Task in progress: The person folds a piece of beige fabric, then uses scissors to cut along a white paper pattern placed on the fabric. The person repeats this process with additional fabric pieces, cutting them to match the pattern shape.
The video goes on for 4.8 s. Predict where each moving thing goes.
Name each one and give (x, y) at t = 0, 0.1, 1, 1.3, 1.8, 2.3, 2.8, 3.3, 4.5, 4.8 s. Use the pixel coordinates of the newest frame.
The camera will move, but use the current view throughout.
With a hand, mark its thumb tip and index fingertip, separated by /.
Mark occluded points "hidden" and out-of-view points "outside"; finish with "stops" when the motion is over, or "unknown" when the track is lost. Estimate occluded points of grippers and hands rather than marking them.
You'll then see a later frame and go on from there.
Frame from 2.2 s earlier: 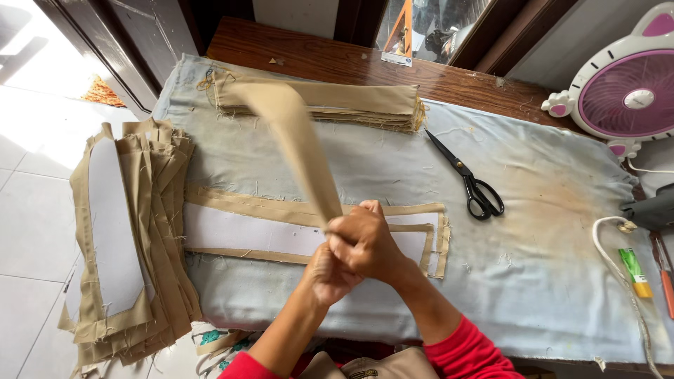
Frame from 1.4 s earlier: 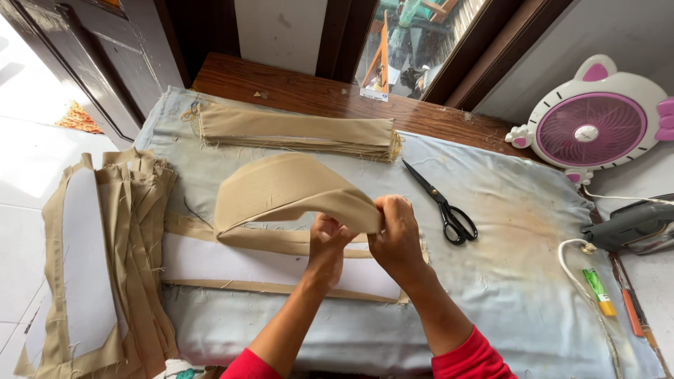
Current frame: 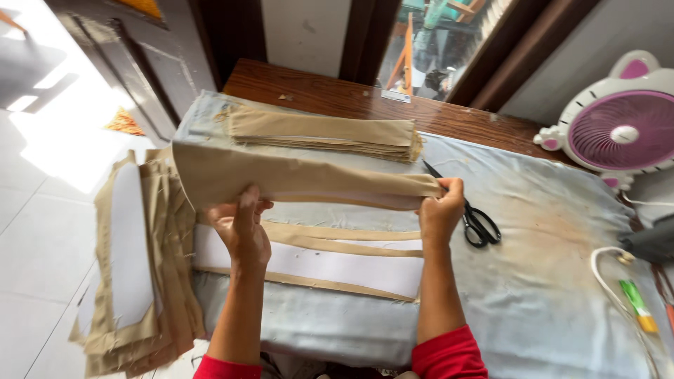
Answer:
beige fabric collar piece: (311, 181) (304, 188) (305, 260) (374, 284) (326, 231) (319, 234) (303, 183) (313, 205) (282, 197) (277, 199)
left hand: (253, 192)/(234, 175) (226, 180)/(223, 177) (230, 287)/(215, 281) (316, 356)/(349, 335) (243, 242)/(251, 252) (246, 241)/(256, 254) (201, 158)/(195, 150) (312, 178)/(312, 160) (370, 226)/(365, 217) (358, 235)/(357, 223)
right hand: (437, 202)/(437, 183) (434, 202)/(436, 179) (414, 197)/(410, 182) (416, 192)/(412, 186) (439, 185)/(438, 185) (424, 192)/(424, 189) (421, 192)/(425, 195) (382, 213)/(396, 205) (405, 195)/(403, 198) (382, 217)/(378, 215)

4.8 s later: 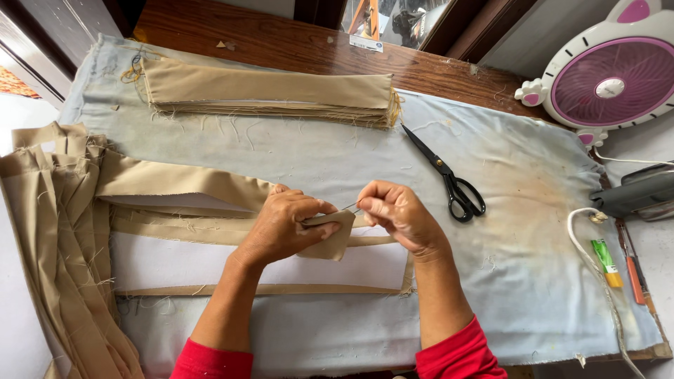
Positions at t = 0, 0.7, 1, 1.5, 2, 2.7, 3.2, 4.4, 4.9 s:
beige fabric collar piece: (223, 192) (230, 195) (235, 193) (245, 186) (242, 183) (289, 175) (291, 171) (291, 192) (297, 196)
left hand: (335, 229)/(333, 214) (331, 233)/(331, 220) (334, 240)/(319, 234) (334, 242)/(315, 240) (336, 229)/(325, 221) (237, 171)/(253, 154) (287, 180)/(284, 149) (277, 202)/(281, 191) (259, 181)/(237, 157)
right hand: (362, 204)/(357, 201) (381, 196)/(377, 207) (377, 178)/(373, 190) (393, 169)/(390, 179) (356, 190)/(350, 195) (355, 191)/(346, 171) (323, 178)/(326, 161) (312, 186)/(314, 169) (359, 166)/(395, 154)

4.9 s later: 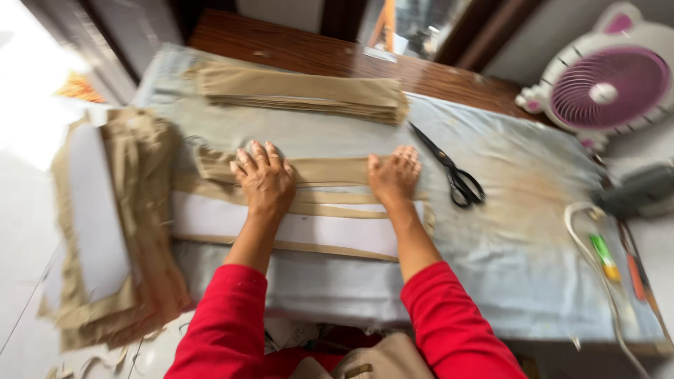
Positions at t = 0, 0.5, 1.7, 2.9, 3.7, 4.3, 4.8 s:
beige fabric collar piece: (316, 171) (295, 175) (309, 161) (296, 87) stops
beige fabric piece with white pattern: (300, 231) (300, 231) (300, 231) (300, 231) (300, 231) (300, 230) (327, 224)
left hand: (285, 164)/(268, 145) (199, 160)/(174, 154) (171, 130)/(178, 134) (205, 67)/(177, 46) (317, 214)/(314, 198) (319, 212)/(311, 194) (318, 204)/(327, 206)
right hand: (369, 157)/(402, 149) (396, 153)/(415, 150) (441, 142)/(440, 148) (391, 89)/(408, 73) (358, 233)/(356, 199) (350, 219)/(349, 217) (385, 218)/(373, 208)

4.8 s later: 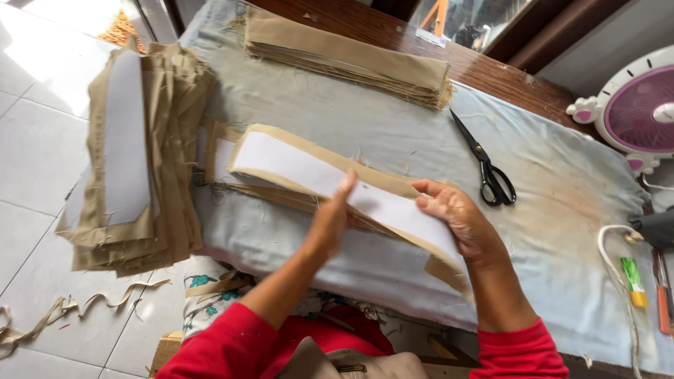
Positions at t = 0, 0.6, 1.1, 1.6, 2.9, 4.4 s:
beige fabric piece with white pattern: (355, 194) (261, 203) (251, 209) (252, 207) (251, 208) (256, 213)
black scissors: (482, 157) (482, 157) (484, 162) (443, 215) (375, 237) (380, 235)
left hand: (351, 170)/(355, 178) (352, 183)/(350, 175) (342, 172)/(351, 169) (344, 173)/(356, 166) (333, 182)/(332, 162) (346, 191)/(349, 176)
right hand: (416, 199)/(404, 188) (390, 183)/(390, 183) (488, 200)/(498, 188) (445, 258)/(436, 238) (372, 286)/(368, 288) (364, 279)/(377, 295)

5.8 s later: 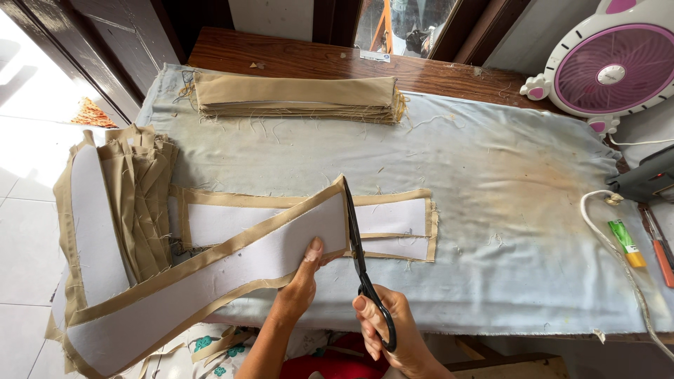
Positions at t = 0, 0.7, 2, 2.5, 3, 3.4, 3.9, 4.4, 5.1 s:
beige fabric piece with white pattern: (234, 268) (261, 125) (235, 147) (233, 150) (239, 166) (237, 170) (234, 176) (234, 185) (237, 184)
black scissors: (359, 263) (370, 280) (340, 278) (342, 283) (341, 287) (340, 288) (341, 293) (336, 301) (339, 301)
left hand: (320, 243)/(311, 222) (299, 169)/(300, 162) (288, 216)/(287, 208) (287, 220)/(284, 211) (300, 241)/(297, 229) (299, 250)/(297, 237) (281, 258)/(265, 210) (281, 270)/(269, 227) (286, 268)/(274, 225)
right hand: (353, 300)/(362, 316) (380, 323)/(363, 331) (348, 325)/(349, 332) (346, 327)/(363, 339) (348, 333)/(352, 340) (342, 332)/(360, 344) (350, 341)/(355, 348) (346, 349)/(359, 359) (353, 348)/(357, 357)

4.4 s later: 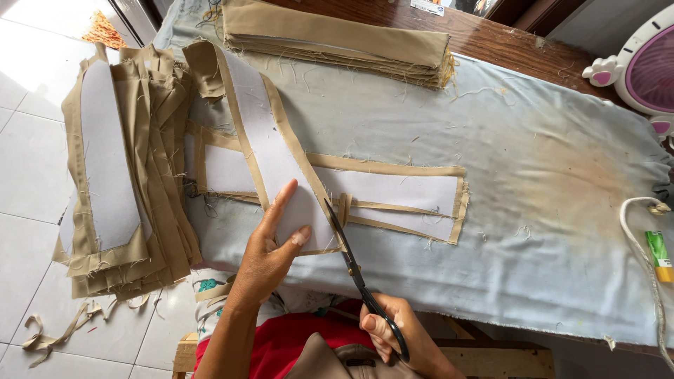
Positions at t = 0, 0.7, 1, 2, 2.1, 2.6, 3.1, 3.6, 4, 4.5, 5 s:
beige fabric piece with white pattern: (263, 132) (268, 131) (268, 130) (279, 142) (278, 142) (289, 150) (289, 162) (289, 163) (286, 166) (301, 178) (298, 182)
left hand: (304, 232)/(295, 183) (309, 230)/(301, 183) (310, 229)/(302, 182) (319, 245)/(317, 197) (319, 245)/(317, 197) (321, 222)/(309, 167) (323, 235)/(303, 179) (322, 237)/(303, 179) (306, 216)/(307, 193) (322, 234)/(311, 184) (320, 231)/(307, 187)

